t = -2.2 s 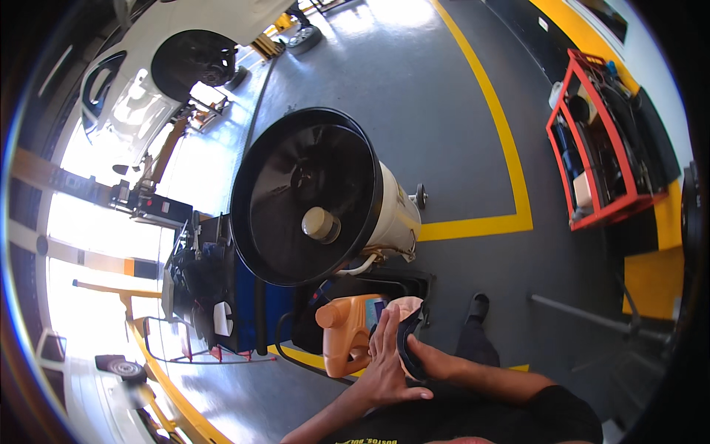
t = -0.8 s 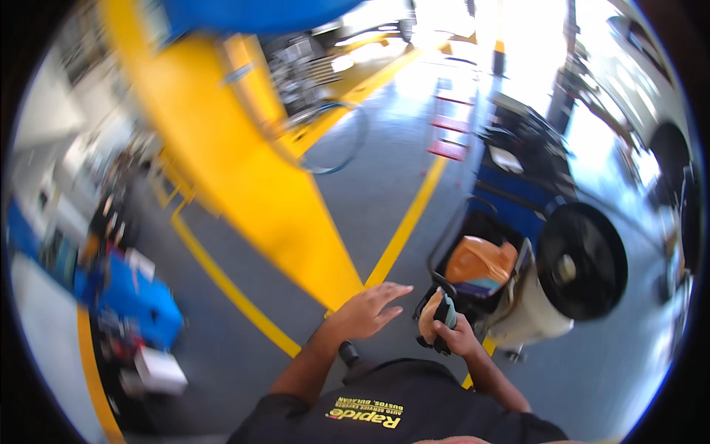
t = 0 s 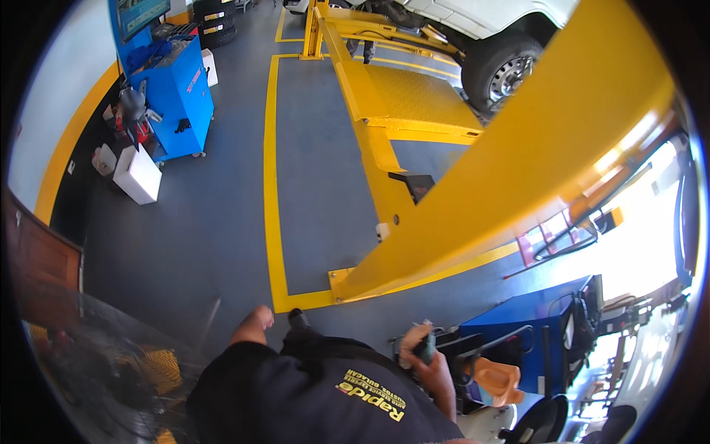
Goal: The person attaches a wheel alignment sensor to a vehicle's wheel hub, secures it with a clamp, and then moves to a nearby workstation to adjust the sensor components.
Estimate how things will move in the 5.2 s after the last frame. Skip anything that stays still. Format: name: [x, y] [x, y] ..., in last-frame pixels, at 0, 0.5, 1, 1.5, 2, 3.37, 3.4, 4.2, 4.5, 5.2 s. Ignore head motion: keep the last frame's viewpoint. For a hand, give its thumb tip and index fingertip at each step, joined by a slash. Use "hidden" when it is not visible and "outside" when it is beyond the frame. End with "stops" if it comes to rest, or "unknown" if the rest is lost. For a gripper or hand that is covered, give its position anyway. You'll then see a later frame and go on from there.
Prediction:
dark and beige cleaning rag: [418, 345] [338, 265] [312, 206] [207, 128] [146, 210] [144, 90] [144, 89] [123, 71] [132, 82] [125, 87]
left hand: [272, 314]/[273, 322] [273, 266]/[265, 268] [228, 284]/[225, 290] [212, 132]/[206, 123] [142, 202]/[141, 211] [147, 90]/[146, 85] [147, 90]/[146, 85] [129, 74]/[127, 67] [133, 85]/[135, 76] [128, 85]/[128, 87]
right hand: [407, 356]/[411, 351] [332, 272]/[339, 264] [307, 203]/[313, 204] [207, 119]/[197, 133] [187, 95]/[187, 99] [150, 82]/[149, 86] stops

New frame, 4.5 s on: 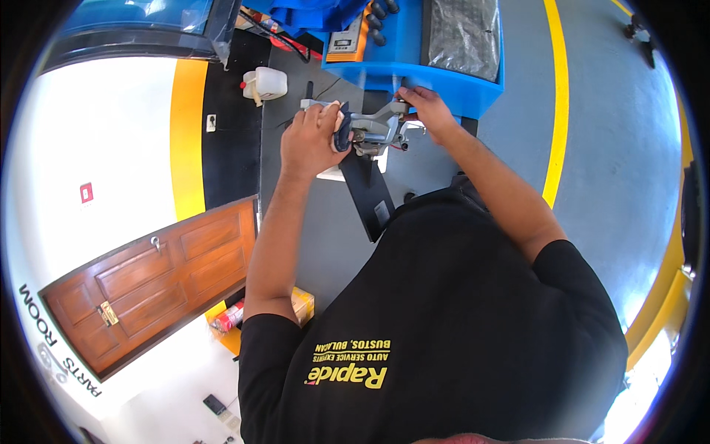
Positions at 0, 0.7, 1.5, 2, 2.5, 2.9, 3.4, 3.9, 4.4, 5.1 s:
dark and beige cleaning rag: [339, 128] [319, 141] [302, 175] [295, 159] [297, 141] [374, 152] [400, 133] [397, 128] [388, 126] [386, 142]
black clamp tip cap: [405, 85] [405, 85] [405, 85] [405, 85] [405, 85] [405, 85] [405, 85] [405, 85] [427, 96] [398, 97]
left hand: [348, 135]/[338, 103] [330, 145]/[323, 126] [304, 173]/[305, 164] [302, 170]/[295, 156] [312, 154]/[298, 138] [383, 171]/[371, 144] [391, 138]/[393, 112] [392, 139]/[394, 110] [396, 131]/[389, 111] [400, 140]/[388, 120]
right hand: [400, 88]/[395, 97] [399, 97]/[394, 105] [403, 99]/[401, 108] [402, 100]/[399, 110] [400, 103]/[397, 111] [401, 103]/[398, 112] [399, 101]/[402, 115] [398, 95]/[404, 103] [417, 102]/[414, 104] [389, 106]/[392, 113]

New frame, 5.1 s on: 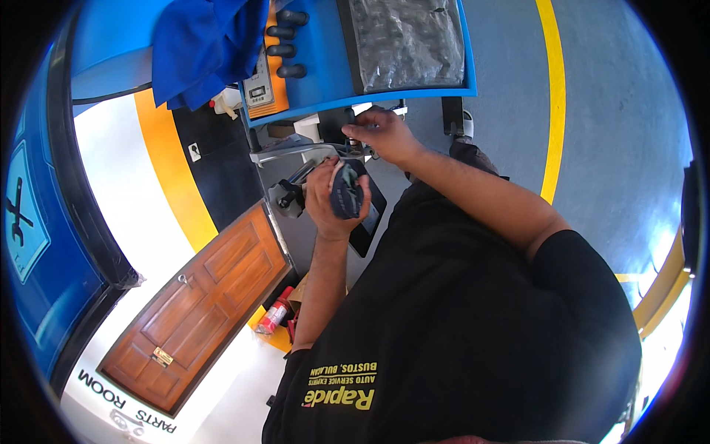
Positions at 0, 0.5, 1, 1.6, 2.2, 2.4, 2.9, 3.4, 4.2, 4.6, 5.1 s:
dark and beige cleaning rag: [346, 189] [354, 181] [314, 270] [325, 220] [247, 150] [257, 138] [264, 135] [249, 114] [275, 119] [270, 120] [276, 135]
black clamp tip cap: [349, 118] [353, 127] [354, 137] stops
black clamp tip cap: [254, 141] [254, 141] [254, 141] [254, 141] [254, 141] [255, 142] [260, 142] [239, 116] [267, 126] [262, 127] [270, 141]
left hand: [362, 175]/[339, 165] [363, 166]/[341, 162] [330, 243]/[304, 243] [309, 210]/[319, 209] [242, 138]/[245, 133] [266, 130]/[270, 125] [269, 125]/[277, 118] [250, 100]/[257, 100] [282, 118]/[287, 113] [277, 119]/[281, 115] [284, 142]/[291, 126]
right hand: [343, 130]/[352, 130] [350, 140]/[356, 139] [378, 126]/[373, 122] [363, 218]/[364, 210] [274, 209]/[259, 183] [271, 176]/[261, 159] [281, 156]/[279, 137] [274, 165]/[282, 141] [284, 195]/[277, 170] stops

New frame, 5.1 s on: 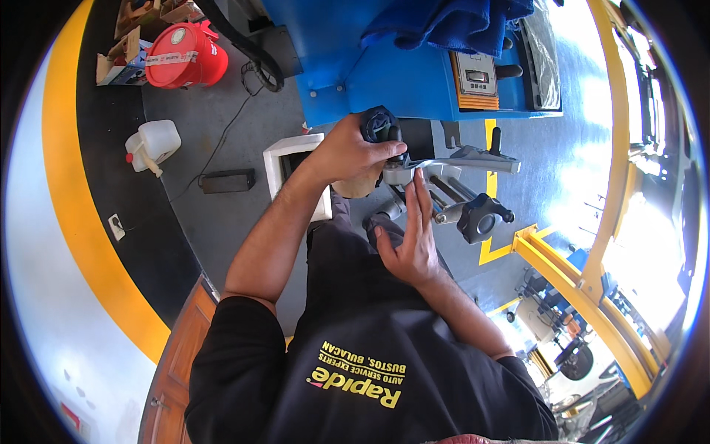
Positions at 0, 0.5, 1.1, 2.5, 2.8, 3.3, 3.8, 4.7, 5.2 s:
dark and beige cleaning rag: [372, 144] [370, 138] [367, 135] [508, 148] [453, 144] [452, 137] [467, 129] [440, 197] [273, 201]
black clamp tip cap: [495, 140] [495, 140] [495, 140] [495, 140] [487, 127] [480, 122] [488, 113] [497, 65] [480, 41]
left hand: [404, 149]/[394, 131] [402, 136]/[392, 125] [402, 129]/[386, 125] [530, 150]/[507, 122] [490, 129]/[473, 141] [483, 107]/[475, 124] [489, 122]/[473, 108] [472, 171]/[462, 152] [286, 171]/[271, 169]
right hand: [385, 228]/[411, 182] [390, 192]/[425, 150] [394, 169]/[384, 173] [484, 161]/[474, 156] [473, 149]/[460, 153] [474, 152]/[460, 156] [485, 151]/[476, 149] [499, 69]/[501, 46] [482, 57]/[481, 40]

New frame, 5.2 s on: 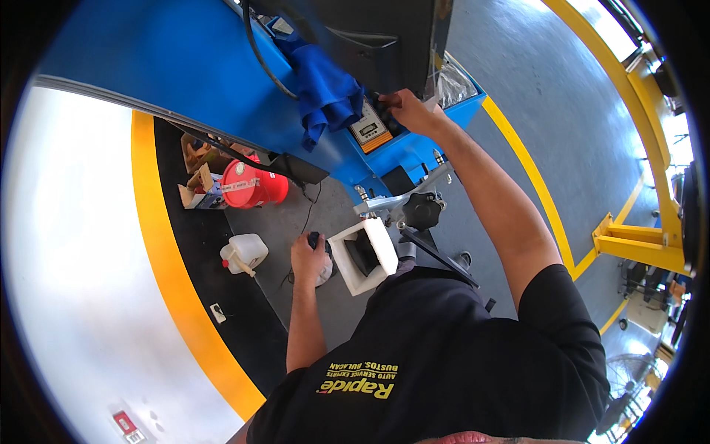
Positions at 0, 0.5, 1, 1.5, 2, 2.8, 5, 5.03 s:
dark and beige cleaning rag: [319, 258] [343, 318] [345, 305] [348, 320] [375, 257] [382, 215] [372, 202] [372, 201]
left hand: [321, 235]/[314, 238] [345, 302]/[336, 300] [340, 284]/[338, 288] [346, 301]/[340, 295] [370, 233]/[367, 234] [385, 196]/[382, 198] [379, 184]/[377, 181] [379, 185]/[377, 181]
right hand: [392, 110]/[385, 100] [385, 99]/[382, 84] [383, 76]/[378, 70] [406, 79]/[399, 63] [472, 240]/[472, 230] [404, 223]/[407, 211] stops

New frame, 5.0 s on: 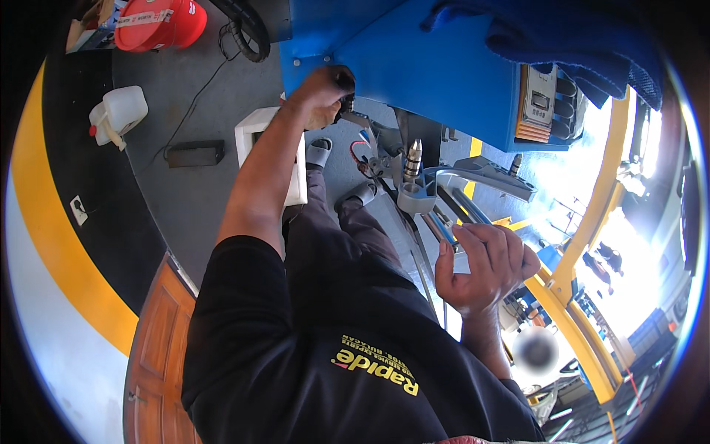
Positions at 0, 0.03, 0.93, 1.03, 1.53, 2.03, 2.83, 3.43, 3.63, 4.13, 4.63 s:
dark and beige cleaning rag: [331, 102] [332, 101] [327, 124] [327, 128] [336, 139] [336, 138] [431, 293] [297, 257] [253, 275] [259, 264] [232, 265]
black clamp tip cap: [346, 87] [347, 83] [345, 98] [346, 99] [348, 96] [349, 86] [467, 211] [528, 4] [521, 58] [498, 68] [429, 21]
left hand: [355, 85]/[352, 78] [355, 86]/[352, 78] [351, 107]/[345, 96] [350, 108]/[342, 94] [350, 122]/[353, 100] [352, 121]/[355, 82] [439, 314]/[473, 286] [319, 235]/[311, 214] [258, 240]/[247, 230] [267, 236]/[260, 233] [238, 235]/[230, 231]
right hand: [454, 241]/[462, 231] [454, 240]/[462, 229] [456, 225]/[466, 218] [455, 226]/[465, 219] [455, 225]/[464, 219] [455, 222]/[465, 216] [492, 261]/[504, 224] [575, 32]/[577, 17] [571, 87]/[567, 67] [546, 125]/[558, 92] [484, 142]/[482, 137]

